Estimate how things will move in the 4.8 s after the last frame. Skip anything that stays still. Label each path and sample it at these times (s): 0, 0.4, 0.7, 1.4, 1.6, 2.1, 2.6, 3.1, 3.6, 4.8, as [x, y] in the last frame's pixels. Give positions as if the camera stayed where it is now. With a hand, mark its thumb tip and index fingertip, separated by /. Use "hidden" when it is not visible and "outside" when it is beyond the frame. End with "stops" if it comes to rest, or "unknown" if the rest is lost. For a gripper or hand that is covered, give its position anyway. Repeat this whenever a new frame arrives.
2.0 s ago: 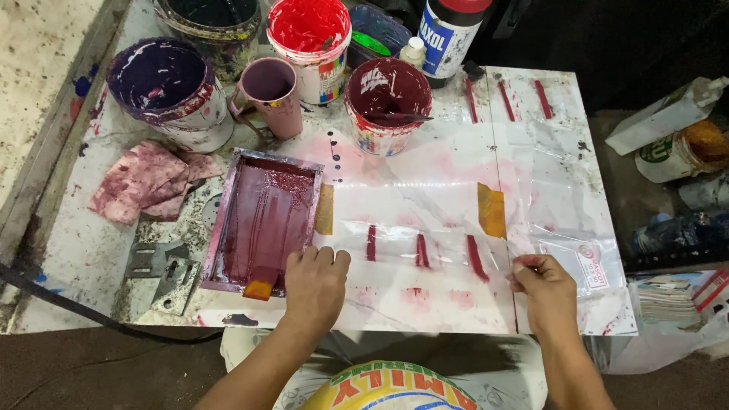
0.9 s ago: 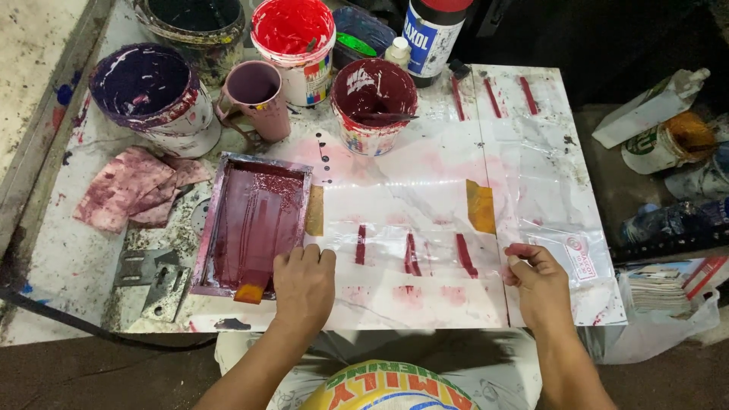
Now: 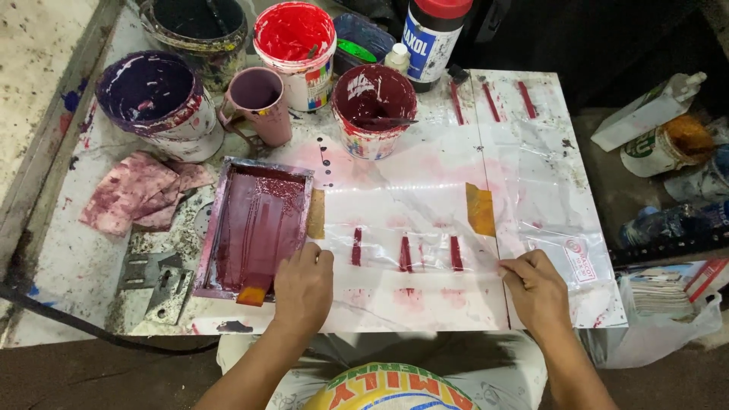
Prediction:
clear plastic bag with three red stripes: [406, 252] [423, 239] [477, 200] [544, 109] [539, 92] [523, 80] [515, 84] [505, 89] stops
left hand: [321, 258]/[323, 269] [338, 244]/[335, 247] [381, 202]/[378, 211] [463, 102]/[470, 111] [471, 87]/[479, 93] [452, 104]/[458, 100] [445, 111]/[444, 107] [438, 156]/[441, 147] [401, 264]/[397, 247] [443, 271]/[437, 252]
right hand: [505, 269]/[500, 265] [530, 246]/[526, 240] [579, 198]/[571, 199] [639, 113]/[639, 102] [657, 74]/[627, 77] [603, 86]/[591, 92] [577, 94]/[581, 90] [566, 173]/[565, 158] [526, 237]/[533, 206] [528, 227]/[521, 219]

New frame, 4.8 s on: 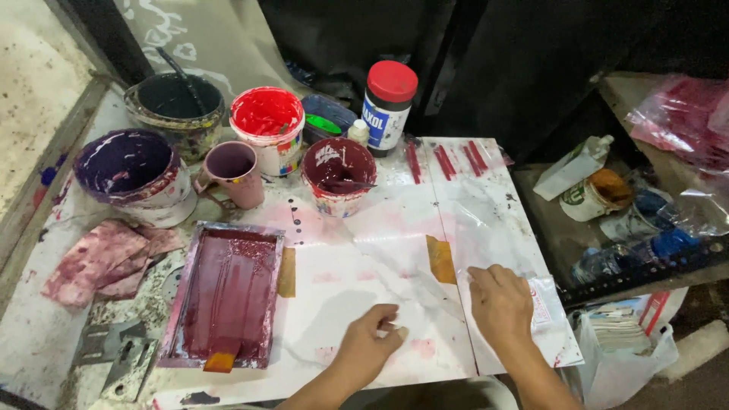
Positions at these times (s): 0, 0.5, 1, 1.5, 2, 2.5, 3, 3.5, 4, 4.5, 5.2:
blank clear plastic bag: [492, 245] [424, 317] [395, 318] [384, 323] [390, 320] [391, 318] [387, 310] [377, 313] [389, 332] [373, 315] [384, 314]
left hand: [404, 329]/[398, 310] [409, 291]/[408, 286] [329, 304]/[319, 305] [320, 342]/[295, 296] [318, 345]/[323, 304] [322, 335]/[329, 289] [309, 333]/[318, 293] [313, 336]/[332, 300] [323, 336]/[338, 297] [304, 320]/[310, 281] [307, 331]/[302, 299]
right hand: [477, 280]/[471, 273] [435, 379]/[421, 380] [472, 333]/[468, 324] [479, 328]/[471, 314] [457, 331]/[462, 305] [459, 330]/[461, 304] [461, 326]/[460, 308] [410, 320]/[410, 289] [391, 317]/[373, 288] [440, 332]/[438, 327] [458, 292]/[459, 295]

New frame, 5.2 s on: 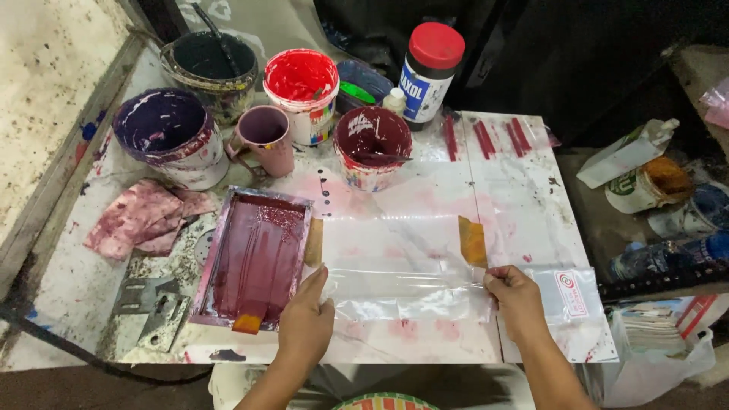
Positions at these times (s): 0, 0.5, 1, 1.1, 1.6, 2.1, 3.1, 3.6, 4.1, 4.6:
left hand: [328, 301]/[325, 269] [321, 301]/[332, 268] [321, 299]/[330, 271] [318, 297]/[329, 279] [312, 304]/[326, 271] [308, 303]/[322, 271] [313, 297]/[326, 295] [311, 294]/[324, 293] [389, 335]/[380, 285] [388, 334]/[365, 282]
right hand: [486, 277]/[487, 279] [481, 278]/[484, 272] [485, 280]/[489, 272] [485, 280]/[489, 272] [485, 287]/[500, 263] [489, 284]/[497, 275] [486, 290]/[493, 302] [486, 285]/[490, 297] stops

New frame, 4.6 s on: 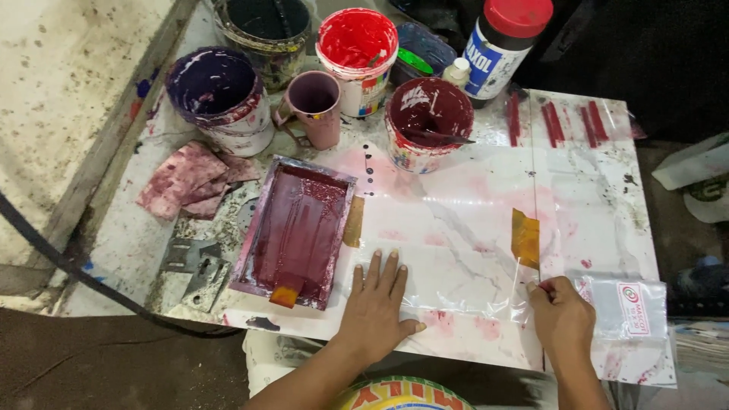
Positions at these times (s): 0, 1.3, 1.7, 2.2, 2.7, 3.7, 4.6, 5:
blank clear plastic bag: [447, 285] [448, 280] [446, 279] [444, 279] [445, 280] [449, 280] [474, 256] [454, 282]
left hand: [423, 323]/[404, 267] [420, 309]/[394, 254] [417, 308]/[393, 253] [417, 307]/[393, 254] [419, 308]/[392, 254] [402, 305]/[401, 270] [382, 269]/[386, 266] [372, 254]/[369, 255]
right hand: [535, 287]/[538, 298] [551, 288]/[549, 291] [524, 323]/[528, 306] [474, 317]/[472, 290] [522, 309]/[514, 273] [530, 288]/[527, 294] [591, 265]/[582, 277] [550, 284]/[545, 286]

